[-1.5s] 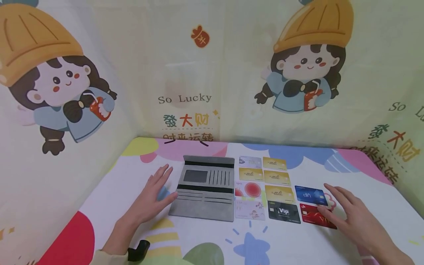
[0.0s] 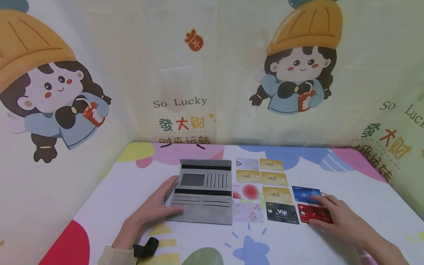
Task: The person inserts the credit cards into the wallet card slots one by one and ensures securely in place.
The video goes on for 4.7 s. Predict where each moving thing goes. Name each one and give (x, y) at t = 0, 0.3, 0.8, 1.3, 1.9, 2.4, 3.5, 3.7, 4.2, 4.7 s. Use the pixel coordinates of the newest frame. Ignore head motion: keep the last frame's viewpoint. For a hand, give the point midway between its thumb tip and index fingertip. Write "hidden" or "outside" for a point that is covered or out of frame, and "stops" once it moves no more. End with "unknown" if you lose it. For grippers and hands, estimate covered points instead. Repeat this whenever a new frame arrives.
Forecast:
red VIP card: (315, 214) (315, 214) (315, 214) (315, 213) (315, 213) (318, 214) (317, 213) (315, 211) (306, 204) (292, 195)
right hand: (311, 214) (311, 215) (311, 218) (311, 217) (312, 217) (311, 214) (312, 207) (309, 206) (301, 198) (288, 190)

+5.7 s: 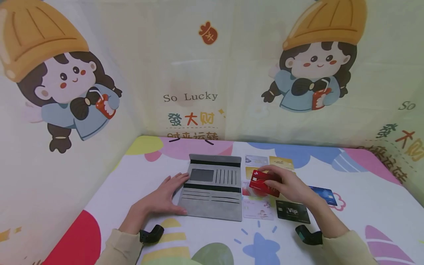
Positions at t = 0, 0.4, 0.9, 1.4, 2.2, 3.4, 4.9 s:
red VIP card: (265, 183) (257, 182) (246, 179) (237, 178) (221, 181) (203, 183) (195, 188)
right hand: (263, 179) (255, 179) (243, 175) (234, 174) (217, 177) (199, 180) (190, 185)

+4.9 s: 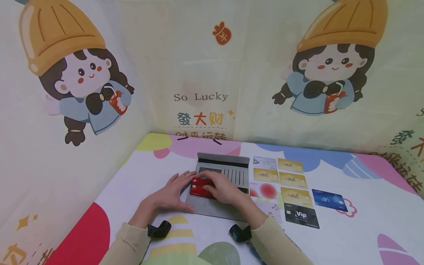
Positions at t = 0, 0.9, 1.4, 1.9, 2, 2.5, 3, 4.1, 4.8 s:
right hand: (199, 184) (199, 187) (200, 188) (200, 189) (200, 189) (199, 191) (198, 193) (196, 197) (196, 197)

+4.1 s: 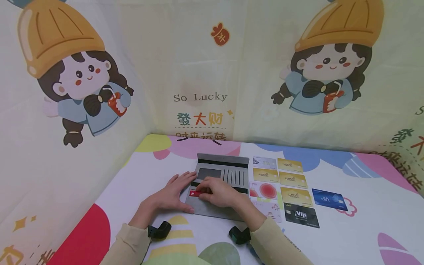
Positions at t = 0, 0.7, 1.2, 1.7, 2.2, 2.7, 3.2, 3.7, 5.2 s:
right hand: (195, 197) (195, 197) (195, 198) (195, 198) (195, 199) (195, 199) (197, 195) (200, 191) (244, 184)

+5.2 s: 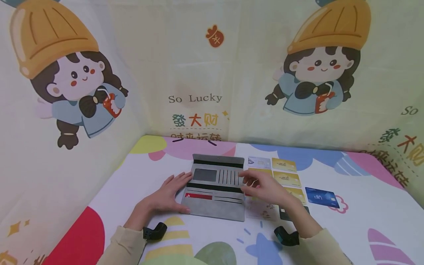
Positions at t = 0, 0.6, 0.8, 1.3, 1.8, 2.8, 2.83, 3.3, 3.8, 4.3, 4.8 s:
right hand: (239, 184) (254, 185) (258, 185) (272, 189) (282, 196) (289, 206) (289, 206) (290, 210) (290, 213) (292, 217) (292, 218)

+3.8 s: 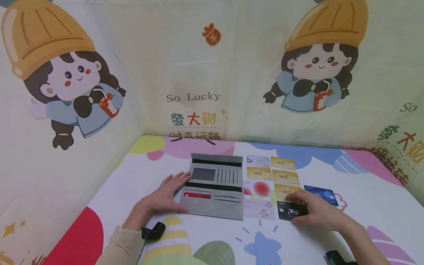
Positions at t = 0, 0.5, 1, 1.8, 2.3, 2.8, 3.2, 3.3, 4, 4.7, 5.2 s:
black VIP card: (293, 212) (294, 212) (294, 213) (294, 212) (295, 213) (295, 214) (295, 215) (295, 215) (289, 208) (280, 200) (276, 197)
right hand: (289, 212) (290, 216) (291, 217) (289, 215) (288, 212) (289, 210) (289, 209) (289, 209) (284, 201) (276, 193) (273, 190)

